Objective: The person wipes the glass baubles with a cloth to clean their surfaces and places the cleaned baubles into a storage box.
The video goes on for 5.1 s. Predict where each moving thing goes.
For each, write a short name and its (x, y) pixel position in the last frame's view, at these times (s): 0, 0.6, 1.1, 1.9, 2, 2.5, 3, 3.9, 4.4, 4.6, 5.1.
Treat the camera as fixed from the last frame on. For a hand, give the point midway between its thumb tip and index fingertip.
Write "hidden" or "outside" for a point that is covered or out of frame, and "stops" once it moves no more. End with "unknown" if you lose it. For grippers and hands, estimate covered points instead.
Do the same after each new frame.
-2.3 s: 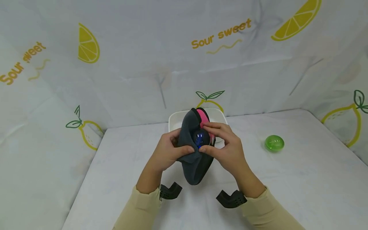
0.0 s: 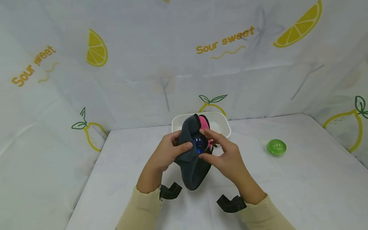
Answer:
grey and pink cloth: (193, 153) (192, 153) (194, 151) (193, 151) (193, 151) (192, 146) (196, 144) stops
blue glass bauble: (200, 143) (200, 144) (201, 143) (202, 140) (203, 141) (203, 142) (207, 141) stops
left hand: (197, 139) (199, 141) (202, 140) (198, 139) (198, 139) (202, 141) (206, 141) stops
right hand: (206, 145) (205, 146) (206, 144) (209, 143) (209, 143) (209, 142) (216, 138) (213, 140) (216, 138) (216, 136) (218, 136)

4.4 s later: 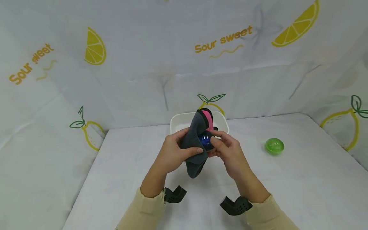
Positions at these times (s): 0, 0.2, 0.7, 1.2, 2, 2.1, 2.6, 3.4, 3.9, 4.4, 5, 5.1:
left hand: (205, 139) (205, 139) (205, 139) (204, 138) (204, 138) (204, 139) (204, 138) (202, 137) (201, 138) (199, 137) stops
right hand: (214, 136) (215, 134) (217, 134) (212, 136) (217, 135) (217, 136) (214, 135) (209, 141) (213, 141) (212, 137) (209, 143) (208, 144)

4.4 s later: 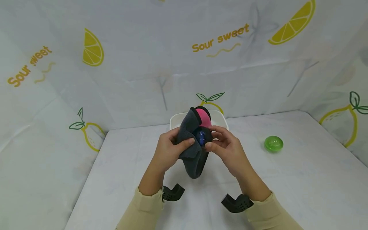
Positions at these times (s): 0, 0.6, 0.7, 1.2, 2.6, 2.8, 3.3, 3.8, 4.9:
blue glass bauble: (204, 136) (201, 139) (200, 141) (201, 141) (200, 140) (200, 140) (199, 139) (202, 141) (204, 144)
left hand: (197, 136) (195, 135) (196, 135) (201, 137) (202, 138) (201, 137) (196, 136) (198, 138) (208, 143)
right hand: (211, 136) (208, 142) (207, 143) (205, 144) (204, 144) (205, 142) (205, 141) (207, 139) (211, 139)

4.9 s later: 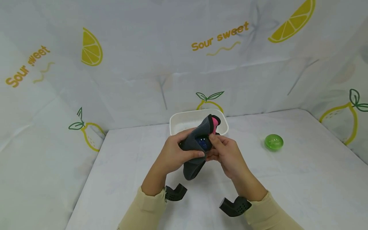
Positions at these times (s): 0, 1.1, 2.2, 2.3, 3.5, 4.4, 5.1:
grey and pink cloth: (195, 145) (194, 143) (190, 140) (189, 140) (191, 139) (155, 132) (154, 151)
blue glass bauble: (204, 143) (206, 137) (201, 139) (201, 139) (199, 143) (206, 136) (215, 125)
left hand: (208, 142) (205, 138) (193, 135) (193, 135) (194, 134) (153, 123) (164, 151)
right hand: (211, 138) (213, 134) (206, 142) (205, 142) (204, 142) (212, 133) (217, 123)

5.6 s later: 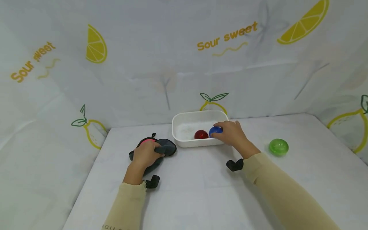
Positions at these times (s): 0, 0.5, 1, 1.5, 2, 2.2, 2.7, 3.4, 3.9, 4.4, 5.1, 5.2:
grey and pink cloth: (156, 151) (156, 151) (156, 151) (157, 151) (156, 152) (156, 152) (152, 151) (180, 140) (196, 147) stops
green glass bauble: (278, 147) (278, 147) (278, 147) (278, 147) (278, 148) (278, 148) (268, 142) (218, 135) (204, 139) (203, 143) (204, 148) (204, 148)
left hand: (168, 153) (167, 152) (167, 152) (167, 152) (167, 151) (166, 152) (158, 149) (181, 130) (203, 137) (205, 137) (203, 139) (205, 141)
right hand: (217, 131) (217, 130) (240, 122) (278, 138) (284, 146) (285, 147) (273, 142) (223, 138) (207, 139) (207, 141) (208, 147) (207, 146)

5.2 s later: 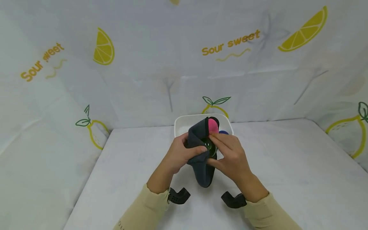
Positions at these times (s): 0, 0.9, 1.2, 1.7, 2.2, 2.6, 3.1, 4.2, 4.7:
grey and pink cloth: (201, 149) (195, 155) (197, 142) (200, 136) (203, 137) (204, 136) (201, 136) (201, 138) (201, 139)
green glass bauble: (209, 148) (201, 151) (204, 139) (206, 134) (209, 132) (212, 134) (208, 136) stops
left hand: (208, 142) (199, 143) (201, 134) (202, 129) (210, 131) (213, 133) (205, 130) (208, 131) (209, 134)
right hand: (210, 147) (204, 151) (207, 140) (211, 135) (217, 136) (218, 139) (211, 140) (212, 141) (215, 142)

